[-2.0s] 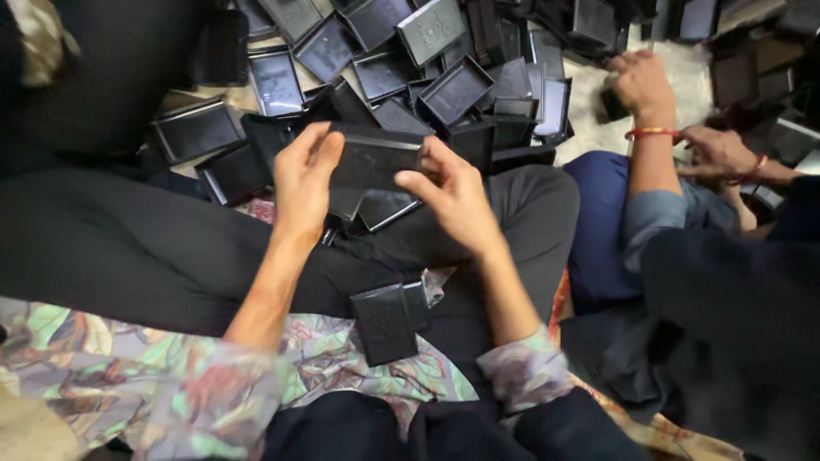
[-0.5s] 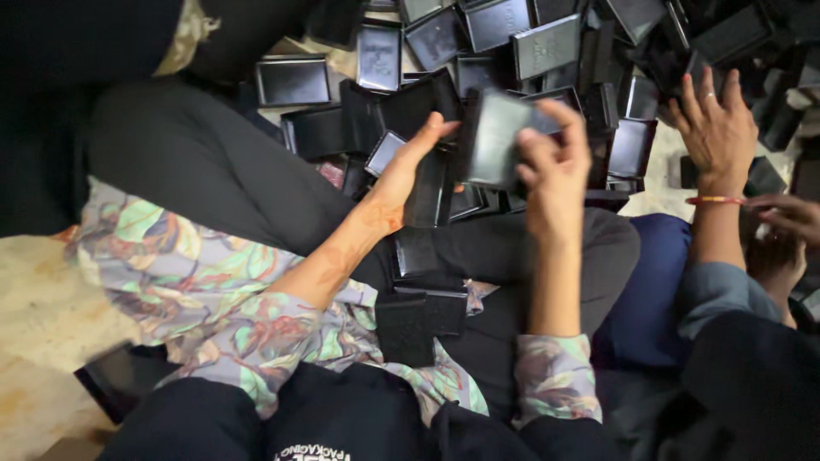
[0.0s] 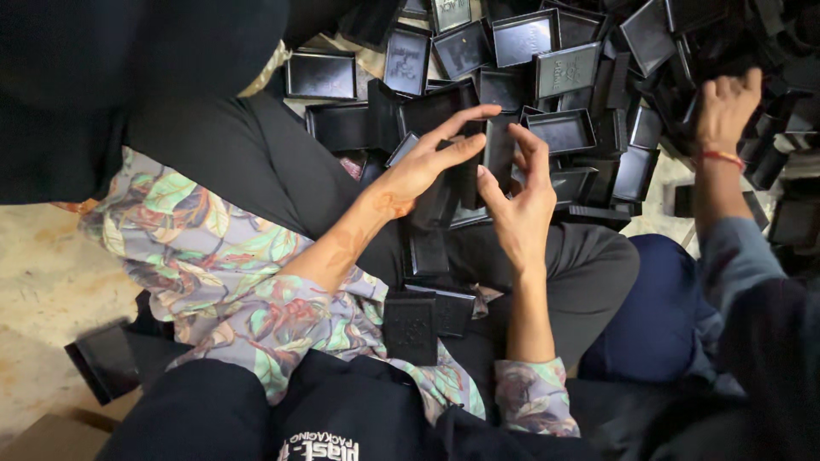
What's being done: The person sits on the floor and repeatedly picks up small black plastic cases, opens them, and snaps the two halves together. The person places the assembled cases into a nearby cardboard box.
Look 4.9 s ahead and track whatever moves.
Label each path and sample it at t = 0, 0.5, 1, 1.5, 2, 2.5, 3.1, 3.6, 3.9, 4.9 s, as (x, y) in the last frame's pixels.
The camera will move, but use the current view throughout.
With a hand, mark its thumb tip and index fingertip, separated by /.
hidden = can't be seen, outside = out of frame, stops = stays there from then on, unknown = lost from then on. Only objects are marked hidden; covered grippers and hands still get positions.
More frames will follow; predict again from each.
black plastic case: (428, 252) (428, 252) (428, 252) (428, 252) (428, 252) (421, 251) (541, 297) (517, 228) (442, 164) hidden
black plastic case: (410, 328) (410, 328) (410, 328) (410, 328) (410, 328) (410, 328) (521, 300) (441, 266) (342, 223) hidden
black plastic case: (450, 310) (450, 310) (450, 310) (450, 310) (450, 310) (455, 295) (461, 279) (481, 199) hidden hidden
black ribbed plastic case: (459, 173) (468, 169) (469, 144) (503, 166) (441, 257) (399, 268) (541, 288) (528, 210) (494, 132) hidden
black plastic case lid: (496, 160) (491, 171) (479, 143) hidden hidden hidden hidden hidden hidden hidden
left hand: (480, 145)/(495, 113) (481, 145)/(495, 106) (463, 128)/(473, 99) (476, 166)/(461, 129) (434, 128)/(404, 128) (392, 122)/(369, 114) (460, 268)/(453, 210) (469, 123)/(496, 118) (411, 92)/(442, 97) (400, 108)/(415, 106)
right hand: (478, 172)/(511, 133) (499, 173)/(513, 137) (466, 187)/(502, 144) (497, 186)/(525, 169) (452, 229)/(457, 217) (381, 285)/(419, 193) (549, 296)/(531, 255) (524, 217)/(546, 166) (467, 163)/(532, 18) (477, 129)/(478, 108)

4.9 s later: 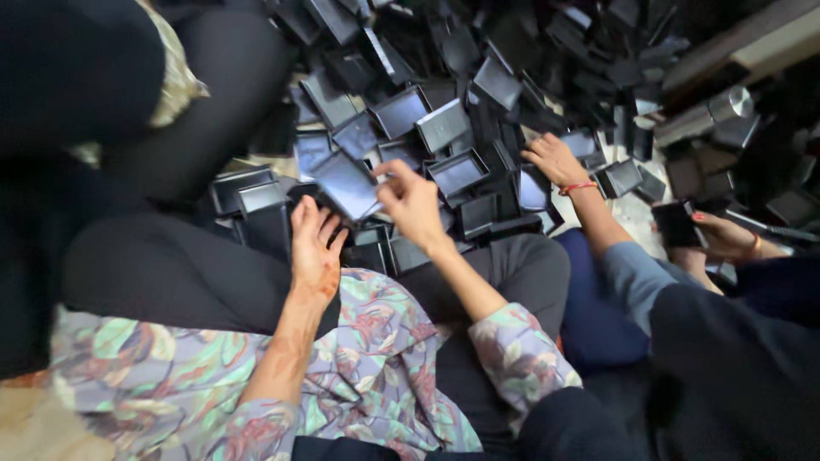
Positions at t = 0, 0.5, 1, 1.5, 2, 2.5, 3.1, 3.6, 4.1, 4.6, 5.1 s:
black ribbed plastic case: (346, 186) (354, 221) (354, 228) (353, 239) (334, 233) (333, 220) (378, 224) (392, 360) (395, 351) stops
black ribbed plastic case: hidden hidden hidden hidden hidden hidden hidden (417, 131) (338, 214) (353, 234) (336, 234)
black plastic case lid: hidden hidden hidden hidden hidden hidden hidden hidden hidden (436, 129) (364, 221)
left hand: (306, 200)/(322, 193) (314, 199)/(351, 193) (315, 205)/(349, 199) (317, 209)/(359, 210) (319, 198)/(343, 201) (326, 193)/(352, 190) (355, 215)/(354, 212) (411, 316)/(415, 311) (301, 209)/(349, 192) (322, 208)/(349, 197) (309, 203)/(349, 192)
right hand: (380, 195)/(375, 177) (507, 129)/(521, 116) (364, 153)/(360, 113) (451, 103)/(471, 80) (346, 233)/(337, 193) (338, 226)/(341, 187) (409, 233)/(421, 207) (416, 155)/(436, 138) (418, 141)/(422, 135) (433, 150)/(449, 153) (360, 225)/(375, 209)

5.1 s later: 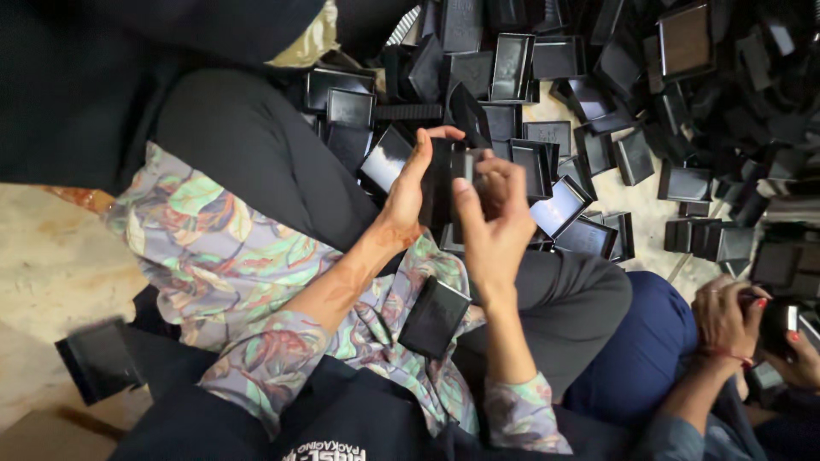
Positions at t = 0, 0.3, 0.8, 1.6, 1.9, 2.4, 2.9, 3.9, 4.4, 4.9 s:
black ribbed plastic case: (438, 183) (447, 180) (506, 187) (424, 341) stops
black ribbed plastic case: hidden hidden hidden (521, 169) (514, 186) (449, 214) (447, 209) (442, 181) (502, 208) (401, 351)
left hand: (418, 135)/(459, 140) (426, 142)/(458, 144) (455, 169)/(468, 156) (461, 251)/(466, 241) (458, 203)/(464, 203) (423, 157)/(469, 155) (427, 159)/(470, 168) (420, 154)/(445, 154) (471, 191)/(474, 170) (428, 157)/(432, 183)
right hand: (461, 182)/(482, 171) (446, 173)/(463, 163) (505, 214)/(533, 187) (514, 176)/(538, 140) (531, 187)/(550, 158) (595, 145)/(601, 136) (621, 149)/(634, 154) (434, 203)/(452, 174) (494, 228)/(519, 207) (448, 322)/(445, 290)

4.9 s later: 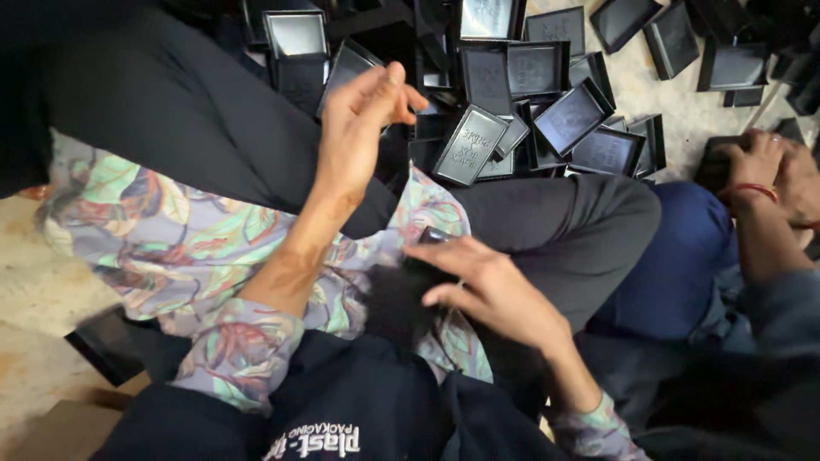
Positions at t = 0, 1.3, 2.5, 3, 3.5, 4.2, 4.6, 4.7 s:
black ribbed plastic case: hidden hidden (416, 112) (411, 106) (402, 121) (399, 116) (463, 145) (474, 200)
black plastic case lid: hidden hidden (429, 108) (421, 104) (457, 121) (408, 111) hidden hidden
left hand: (398, 77)/(410, 109) (435, 112)/(430, 103) (375, 55)/(418, 50) (381, 63)/(415, 64) (367, 60)/(418, 60) (354, 53)/(394, 54) (438, 130)/(421, 115) (428, 210)/(413, 177)
right hand: (447, 268)/(441, 234) (480, 52)/outside (434, 115)/(454, 72) (406, 148)/(436, 75) (453, 120)/(475, 74) (402, 166)/(432, 108) (481, 160)/(496, 135) (493, 203)/(499, 182)

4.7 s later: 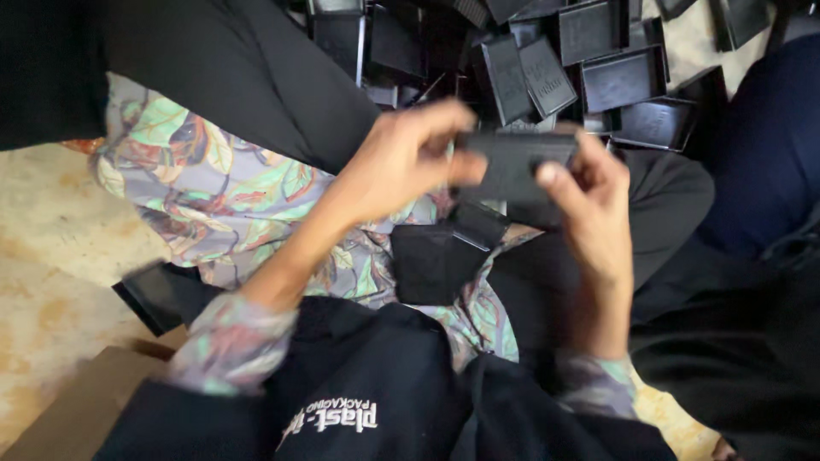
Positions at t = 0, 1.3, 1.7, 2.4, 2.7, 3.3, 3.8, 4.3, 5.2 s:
black ribbed plastic case: (479, 224) (457, 194) (458, 120) hidden hidden hidden hidden hidden hidden
black ribbed plastic case: (464, 260) outside hidden hidden hidden hidden hidden hidden hidden
black ribbed plastic case: (423, 264) outside hidden hidden hidden hidden hidden hidden hidden
black ribbed plastic case: (515, 166) outside hidden hidden hidden hidden hidden hidden hidden
black ribbed plastic case: hidden hidden hidden hidden hidden hidden (610, 10) (513, 34) (530, 29)
left hand: (467, 175)/(453, 141) (466, 207)/(482, 147) (473, 136)/(470, 69) (386, 89)/(397, 82) (480, 251)/(510, 226) (789, 36)/(799, 56) outside/(517, 3) outside outside
right hand: (535, 169)/(542, 149) outside (426, 181)/(444, 57) outside/(14, 433) (560, 81)/(563, 50) (584, 50)/(588, 9) (593, 37)/outside (569, 26)/(558, 20) (542, 0)/outside

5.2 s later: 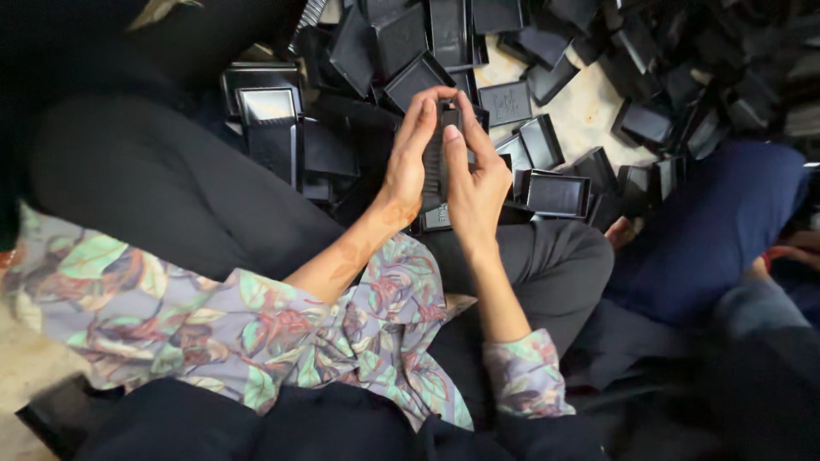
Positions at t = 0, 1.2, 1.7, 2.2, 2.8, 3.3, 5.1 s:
black ribbed plastic case: (442, 154) (415, 303) (403, 335) stops
black ribbed plastic case: hidden (466, 141) (385, 195) (403, 202) (383, 209) (374, 186) (376, 328)
black plastic case lid: hidden hidden hidden (554, 93) (418, 169) (392, 174) hidden
left hand: (425, 102)/(453, 98) (437, 269)/(433, 255) (334, 138)/(385, 131) (366, 144)/(423, 158) (346, 132)/(395, 147) (357, 130)/(404, 141) (403, 128)/(451, 138)
right hand: (451, 127)/(465, 95) (487, 168)/(489, 162) (457, 185)/(455, 169) (580, 69)/(597, 74) (396, 196)/(419, 171) (387, 181)/(400, 161) (530, 62)/(548, 63)

